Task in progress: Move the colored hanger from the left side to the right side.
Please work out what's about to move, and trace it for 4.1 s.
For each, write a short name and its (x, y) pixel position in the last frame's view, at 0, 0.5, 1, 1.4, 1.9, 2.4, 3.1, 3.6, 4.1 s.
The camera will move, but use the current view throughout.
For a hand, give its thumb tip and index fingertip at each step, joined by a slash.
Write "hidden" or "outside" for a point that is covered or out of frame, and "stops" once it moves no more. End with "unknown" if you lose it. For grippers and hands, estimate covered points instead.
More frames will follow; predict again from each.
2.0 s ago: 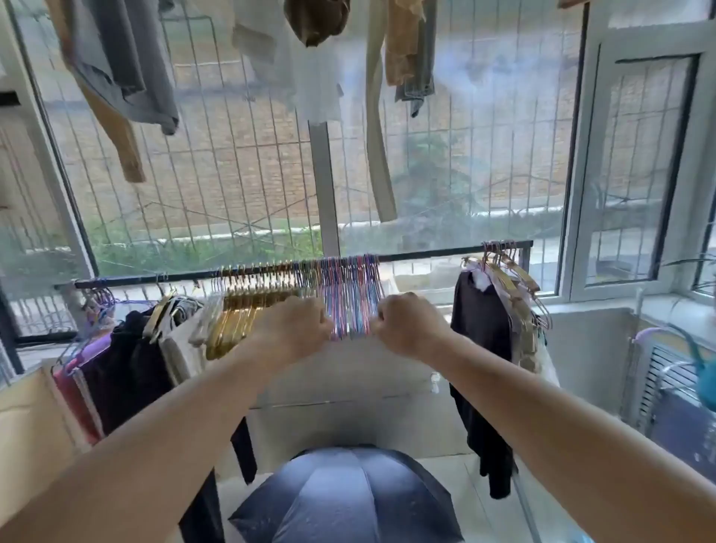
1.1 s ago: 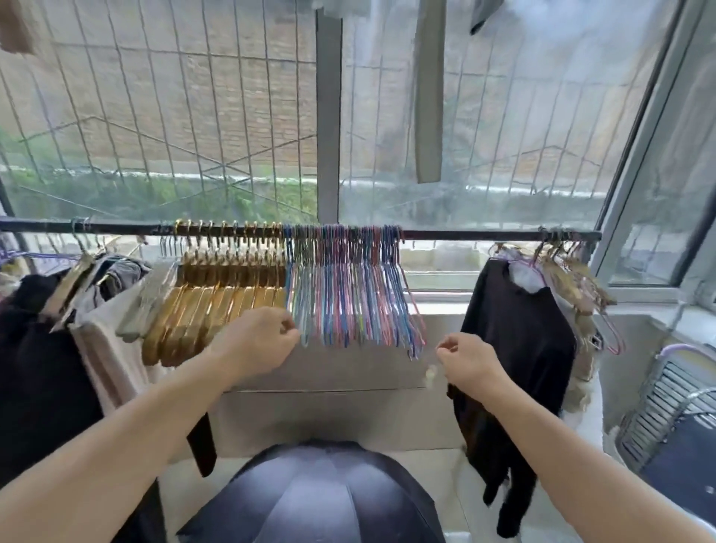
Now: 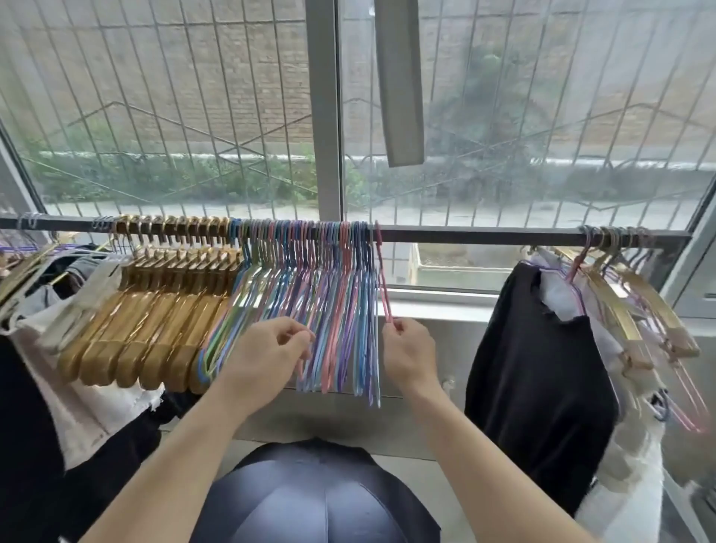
pink wire hanger: (385, 300) (439, 342) outside (389, 537) (448, 439) (524, 353) (538, 332) (526, 327) (526, 327)
left hand: (305, 333)/(312, 348) (396, 416)/(409, 423) (367, 537)/(363, 500) outside (408, 470)/(410, 493) (425, 382)/(435, 393) (384, 376)/(393, 385) (337, 373)/(348, 381) (320, 366)/(331, 374)
right hand: (391, 328)/(386, 347) (461, 346)/(463, 366) (496, 495)/(507, 514) (484, 505)/(486, 525) (426, 453)/(410, 477) (521, 359)/(503, 362) (550, 338)/(537, 342) (406, 349)/(403, 350) (378, 357)/(370, 360)

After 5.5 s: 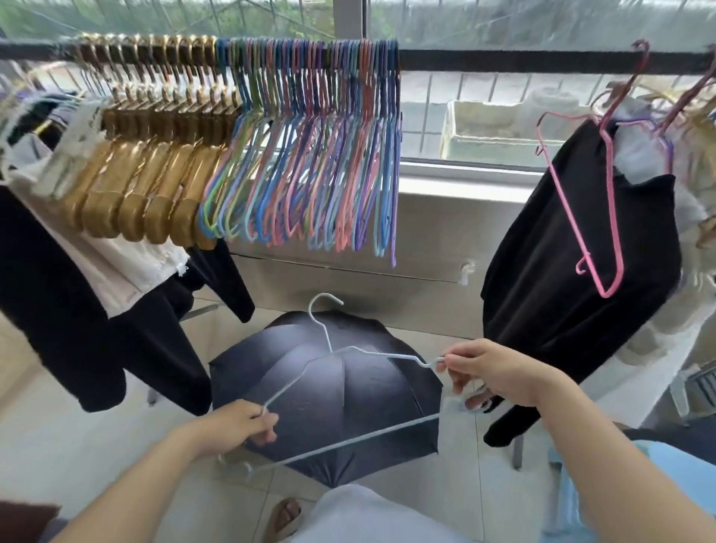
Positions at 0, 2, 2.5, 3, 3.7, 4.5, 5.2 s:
pale blue wire hanger: (341, 397) (585, 194) (599, 166) (585, 183) stops
purple wire hanger: (396, 179) (396, 179) (396, 179) (399, 172) (426, 141) (434, 349) (358, 364)
left hand: (275, 416)/(267, 445) (414, 214)/(428, 216) (395, 223)/(410, 224) (340, 220)/(353, 211) (331, 208)/(348, 209) (349, 329)/(362, 335) (246, 388)/(242, 417)
right hand: (444, 359)/(441, 376) (590, 212)/(574, 221) (618, 200)/(629, 183) (397, 207)/(395, 218) (457, 174)/(443, 160) (460, 313)/(444, 316) (481, 353)/(472, 351)

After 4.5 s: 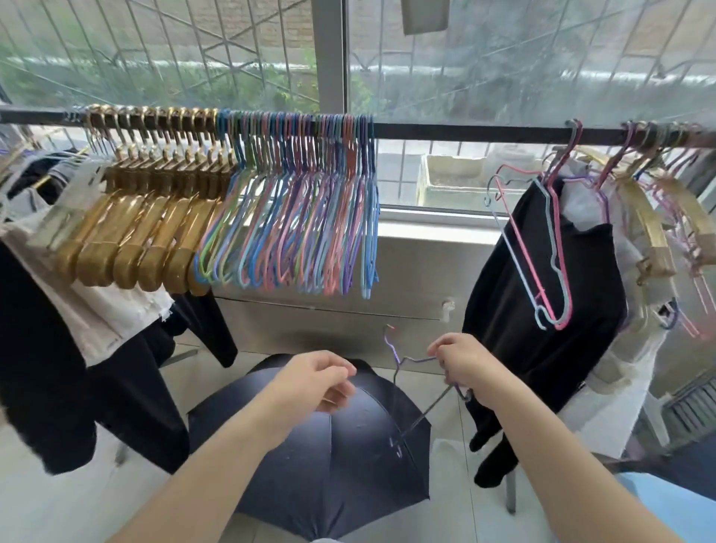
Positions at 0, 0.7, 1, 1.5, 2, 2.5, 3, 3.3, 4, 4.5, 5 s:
purple wire hanger: (420, 390) (348, 407) (322, 411) (394, 364) (511, 242) (538, 207) (544, 235) (536, 220) (541, 240) stops
bright blue wire hanger: (375, 218) (375, 218) (375, 218) (375, 218) (375, 218) (375, 218) (375, 218) (375, 218) (376, 214) (416, 180) (387, 398)
left hand: (339, 372)/(352, 378) (236, 438)/(230, 468) (232, 405)/(249, 426) (395, 440)/(398, 425) (380, 259)/(396, 257) (372, 262)/(386, 255) (374, 272)/(386, 268) (350, 273)/(361, 278) (299, 268)/(312, 276) (316, 274)/(328, 282) (351, 446)/(350, 440)
right hand: (443, 354)/(428, 357) (465, 393)/(456, 392) (443, 431)/(443, 435) (388, 403)/(376, 396) (516, 294)/(499, 288) (557, 233)/(544, 252) (578, 270)/(574, 224) (541, 239)/(560, 214) (376, 255)/(387, 264) (432, 182)/(434, 202) (415, 370)/(420, 379)

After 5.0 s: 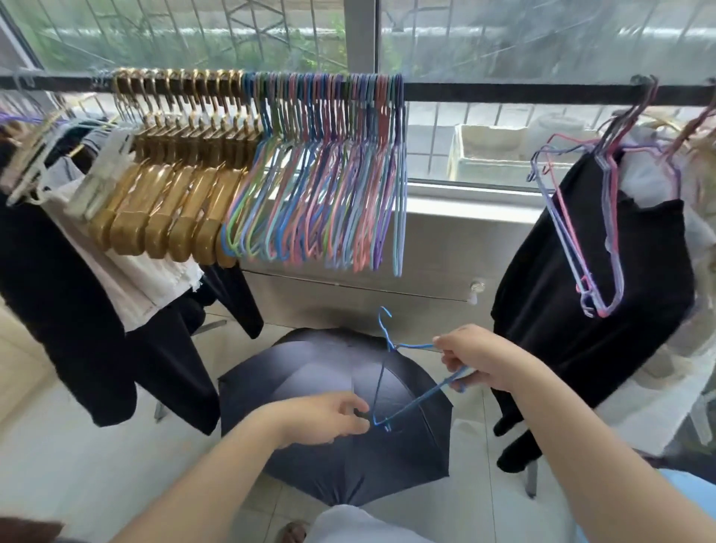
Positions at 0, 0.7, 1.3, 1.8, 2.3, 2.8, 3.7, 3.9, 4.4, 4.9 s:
bright blue wire hanger: (408, 375) (357, 384) (419, 337) (523, 239) (562, 183) (564, 200) (578, 198) (568, 214) stops
lavender-blue wire hanger: (402, 196) (402, 196) (402, 196) (402, 196) (402, 196) (402, 196) (402, 196) (402, 196) (386, 195) (387, 182)
left hand: (371, 421)/(369, 415) (265, 408)/(248, 439) (408, 403)/(407, 379) (421, 272)/(437, 274) (405, 236)/(415, 242) (408, 247)/(421, 255) (375, 252)/(392, 259) (353, 232)/(368, 240) (296, 182)/(310, 197) (235, 181)/(247, 193)
right hand: (439, 349)/(444, 358) (461, 362)/(465, 380) (389, 370)/(377, 381) (525, 263)/(510, 267) (580, 188)/(556, 218) (568, 221)/(559, 241) (588, 258)/(601, 235) (504, 238)/(500, 235) (391, 225)/(393, 225) (417, 197)/(406, 221)

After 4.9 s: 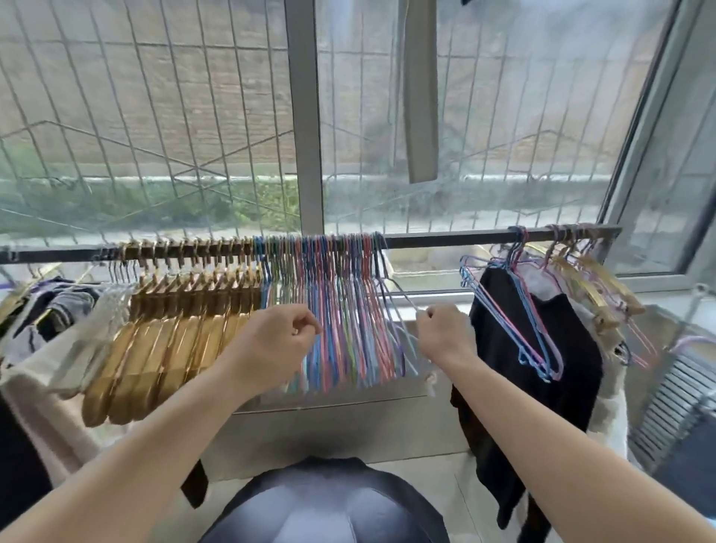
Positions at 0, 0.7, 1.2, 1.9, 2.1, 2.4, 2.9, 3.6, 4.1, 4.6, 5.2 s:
lavender-blue wire hanger: (405, 308) (455, 433) outside (354, 542) (413, 501) (463, 465) (491, 319) (510, 303) (509, 315) stops
mint green wire hanger: hidden (398, 325) (398, 325) (398, 325) (398, 325) (398, 325) (398, 325) (398, 325) (398, 325) (406, 303) (431, 305)
left hand: (311, 326)/(323, 334) (320, 472)/(332, 486) outside outside outside (385, 530)/(400, 528) (351, 310)/(361, 312) (329, 287)/(341, 297) (317, 306)/(329, 316) (288, 320)/(302, 330) (292, 335)/(303, 342)
right hand: (427, 316)/(430, 335) (477, 429)/(474, 432) outside outside (397, 531)/(385, 524) (488, 507)/(465, 490) (502, 322)/(496, 332) (532, 313)/(532, 330) (426, 340)/(424, 347) (438, 317)/(430, 292) (454, 297)/(450, 291)

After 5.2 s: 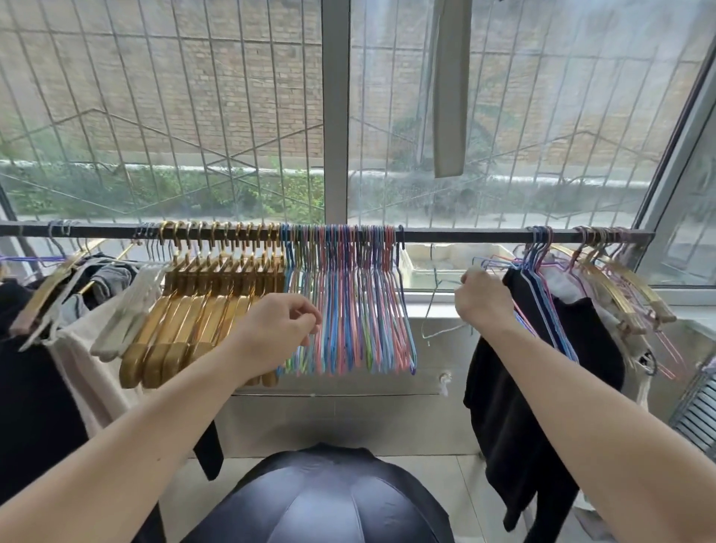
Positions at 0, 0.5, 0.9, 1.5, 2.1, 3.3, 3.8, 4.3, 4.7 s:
mint green wire hanger: (447, 302) (412, 542) outside outside (393, 502) (516, 317) (527, 323) stops
left hand: (312, 319)/(323, 326) outside outside outside outside (344, 323)/(352, 319) (338, 323)/(347, 323) (326, 324)/(340, 327) (312, 336)/(326, 342)
right hand: (471, 295)/(468, 289) (440, 498)/(448, 513) (403, 511)/(400, 536) outside (408, 513)/(393, 508) (535, 318)/(528, 335) (482, 323)/(479, 328) (414, 341)/(419, 348) (437, 326)/(437, 328)

